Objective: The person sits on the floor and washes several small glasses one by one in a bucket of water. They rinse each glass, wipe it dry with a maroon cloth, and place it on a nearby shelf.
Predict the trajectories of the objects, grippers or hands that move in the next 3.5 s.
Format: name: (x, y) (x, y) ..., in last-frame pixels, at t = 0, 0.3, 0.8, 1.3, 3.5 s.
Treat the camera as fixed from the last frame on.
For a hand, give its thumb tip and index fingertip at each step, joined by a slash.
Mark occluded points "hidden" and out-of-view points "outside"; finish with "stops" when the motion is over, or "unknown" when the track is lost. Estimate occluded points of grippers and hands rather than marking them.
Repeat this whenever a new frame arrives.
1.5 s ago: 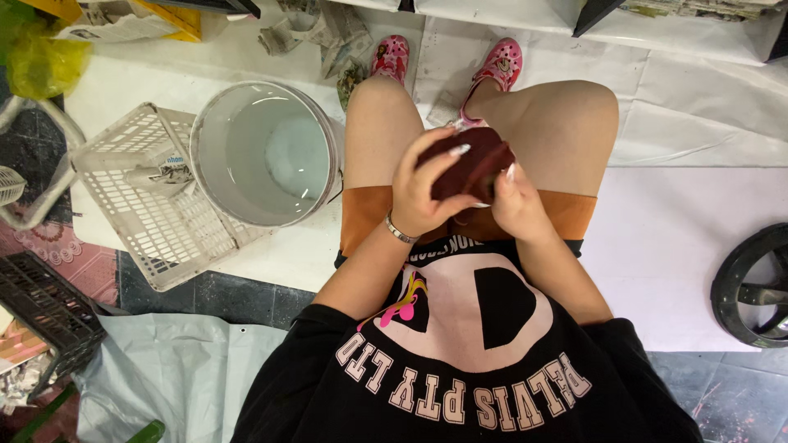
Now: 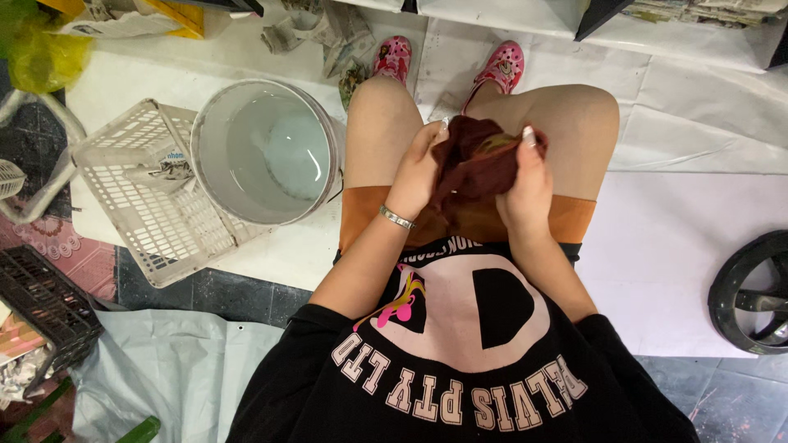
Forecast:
maroon cloth: (478, 162) (493, 155) (490, 184) (482, 192) outside
small amber-tinted glass: (495, 148) (506, 153) (472, 174) (465, 175) hidden
left hand: (446, 131)/(454, 124) (466, 200)/(462, 127) (442, 162)/(482, 135) (446, 181)/(460, 138) (420, 134)/(430, 133)
right hand: (532, 138)/(512, 130) (551, 144)/(546, 125) (480, 193)/(508, 185) (486, 184)/(499, 180) outside

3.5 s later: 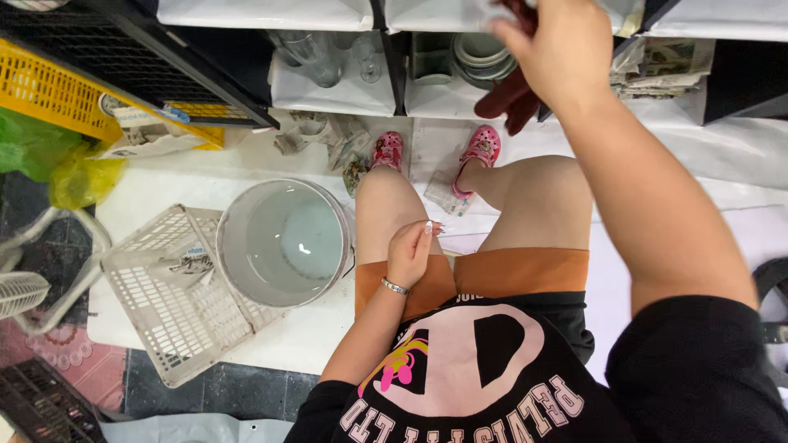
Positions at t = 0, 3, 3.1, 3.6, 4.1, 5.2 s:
maroon cloth: (512, 86) (722, 50) (722, 50) hidden hidden hidden
clear drinking glass: hidden (600, 44) (567, 69) (307, 293) hidden (332, 260)
left hand: (427, 230)/(435, 227) (411, 256)/(412, 245) (361, 267)/(354, 256) (289, 315)/(267, 333) (304, 323)/(289, 327) (303, 327)/(290, 334)
right hand: (499, 29)/(527, 17) (572, 62)/(609, 37) (553, 97)/(587, 67) (319, 311)/(289, 289) (324, 296)/(320, 274) (334, 274)/(332, 258)

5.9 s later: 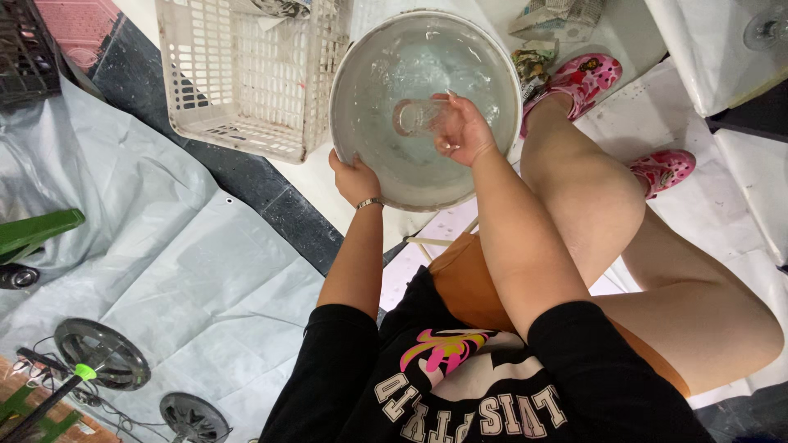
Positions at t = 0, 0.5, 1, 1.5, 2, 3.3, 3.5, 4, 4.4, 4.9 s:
clear drinking glass: (421, 117) (453, 115) (473, 116) (456, 119) (407, 131) hidden hidden (392, 118) (393, 126) (445, 132)
right hand: (455, 97)/(441, 103) (437, 123)/(456, 107) (444, 146)/(462, 122) (439, 135)/(456, 116) (437, 101)/(424, 109) (448, 154)/(453, 131) (442, 151)/(450, 127) (427, 100)/(419, 102) (427, 95)/(407, 98) (431, 145)/(444, 128)

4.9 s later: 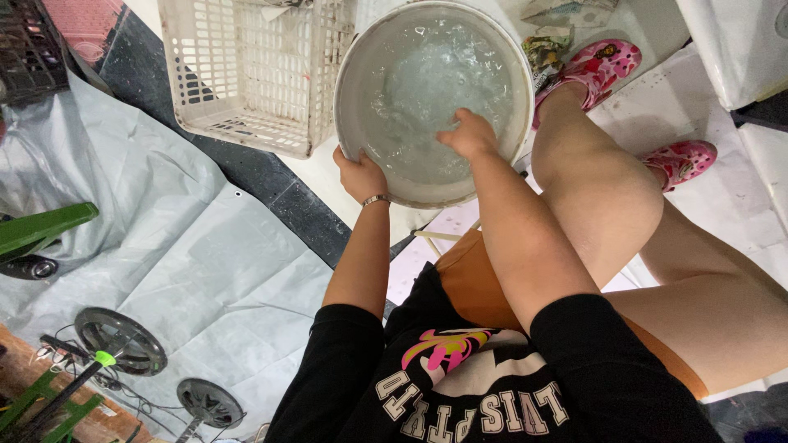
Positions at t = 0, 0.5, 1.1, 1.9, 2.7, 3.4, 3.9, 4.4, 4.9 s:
clear drinking glass: (453, 126) (430, 121) (398, 116) (399, 126) (406, 123) (412, 121) (422, 158) (397, 143) (377, 161)
left hand: (361, 152)/(342, 145) (361, 153)/(341, 146) (362, 152)/(342, 144) (361, 151)/(342, 143) (361, 150)/(342, 144) (363, 146)/(338, 135) (433, 172)/(390, 119) (414, 172)/(373, 147) (410, 165)/(365, 143)
right hand: (438, 140)/(453, 122) (454, 149)/(464, 127) (434, 100)/(428, 96) (420, 105)/(422, 107) (456, 148)/(463, 124) (438, 96)/(432, 105) (443, 119)/(432, 130) (431, 119)/(442, 124) (450, 156)/(471, 146)

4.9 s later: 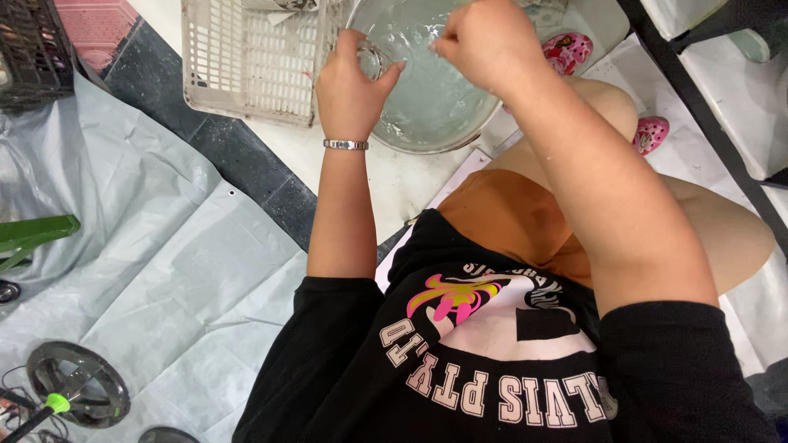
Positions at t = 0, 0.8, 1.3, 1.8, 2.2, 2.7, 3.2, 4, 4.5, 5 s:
clear drinking glass: (372, 62) (364, 57) (365, 59) (366, 69) (403, 54) (384, 53) (386, 55) (399, 38) (417, 44) (431, 49)
left hand: (400, 66)/(362, 41) (395, 61)/(356, 38) (399, 66)/(361, 43) (403, 71)/(366, 44) (421, 71)/(412, 28) (416, 68)/(388, 35) (416, 67)/(386, 41) (429, 44)/(395, 30) (448, 47)/(416, 31) (458, 58)/(429, 33)

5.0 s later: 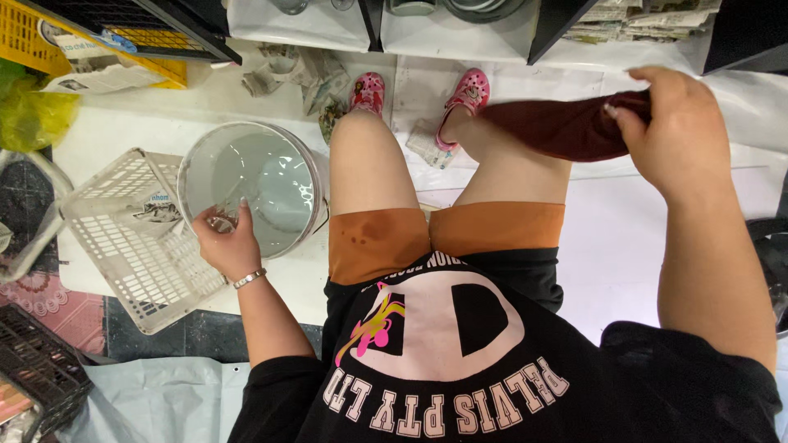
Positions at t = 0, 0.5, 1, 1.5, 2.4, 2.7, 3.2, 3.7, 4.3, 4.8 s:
maroon cloth: (569, 127) (633, 143) (649, 202) (505, 265) (459, 225) (445, 195) (439, 196) (470, 191) (467, 185) (484, 183)
clear drinking glass: (227, 217) (222, 214) (228, 210) (344, 161) hidden hidden hidden (420, 204) (421, 177) hidden
left hand: (246, 204)/(218, 211) (240, 200)/(214, 210) (228, 200)/(211, 205) (353, 165)/(336, 147) (466, 221)/(477, 201) (470, 209)/(479, 182) (429, 225)/(401, 180) (434, 213)/(416, 182) (429, 187)/(406, 148) (440, 202)/(454, 179)
right hand: (617, 108)/(645, 88) (705, 113)/(708, 108) (651, 183)/(675, 131) (449, 294)/(433, 197) (529, 158)/(512, 165) (528, 176)/(538, 153) (474, 219)/(488, 189) (466, 237)/(458, 219) (456, 208)/(456, 176) (448, 240)/(451, 214)

